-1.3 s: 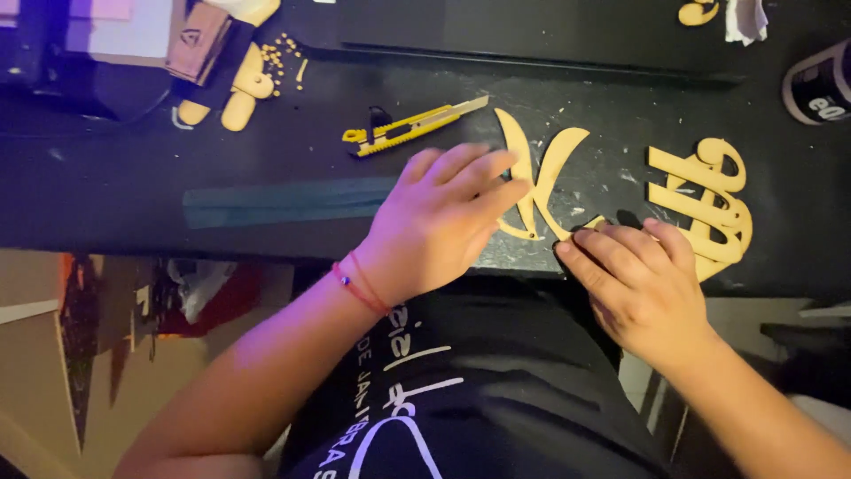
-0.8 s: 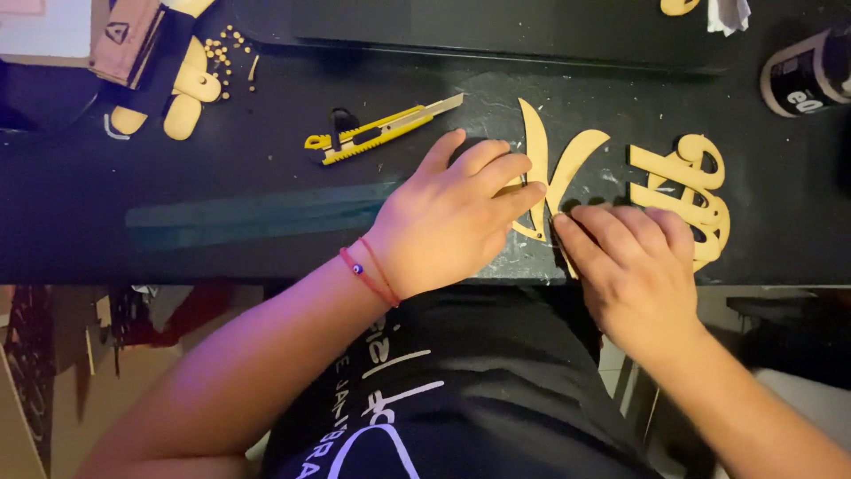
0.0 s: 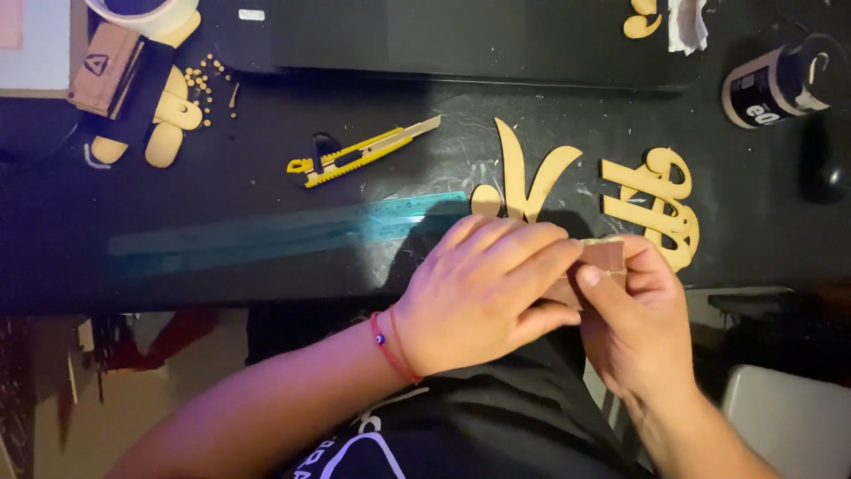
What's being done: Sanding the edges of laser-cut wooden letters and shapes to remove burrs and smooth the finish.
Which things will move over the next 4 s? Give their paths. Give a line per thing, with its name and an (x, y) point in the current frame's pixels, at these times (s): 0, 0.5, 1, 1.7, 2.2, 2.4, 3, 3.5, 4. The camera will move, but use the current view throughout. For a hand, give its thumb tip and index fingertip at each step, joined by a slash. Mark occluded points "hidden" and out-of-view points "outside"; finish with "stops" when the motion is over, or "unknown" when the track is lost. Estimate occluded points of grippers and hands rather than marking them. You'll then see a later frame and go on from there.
small folded piece of brown sandpaper: (593, 267) (605, 310) (560, 246) (545, 223) (579, 251) (608, 250) (570, 258) (643, 182) (727, 185)
left hand: (578, 314)/(573, 249) (590, 329)/(605, 306) (510, 231)/(523, 197) (509, 229)/(521, 195) (507, 230)/(524, 194) (509, 230)/(526, 194) (489, 219)/(526, 192) (493, 231)/(533, 198) (494, 224)/(534, 194)
right hand: (587, 272)/(598, 258) (616, 327)/(623, 306) (554, 257)/(558, 258) (537, 228)/(547, 243) (572, 262)/(587, 267) (605, 262)/(618, 267) (558, 263)/(570, 276) (650, 203)/(650, 200) (792, 144)/(793, 127)

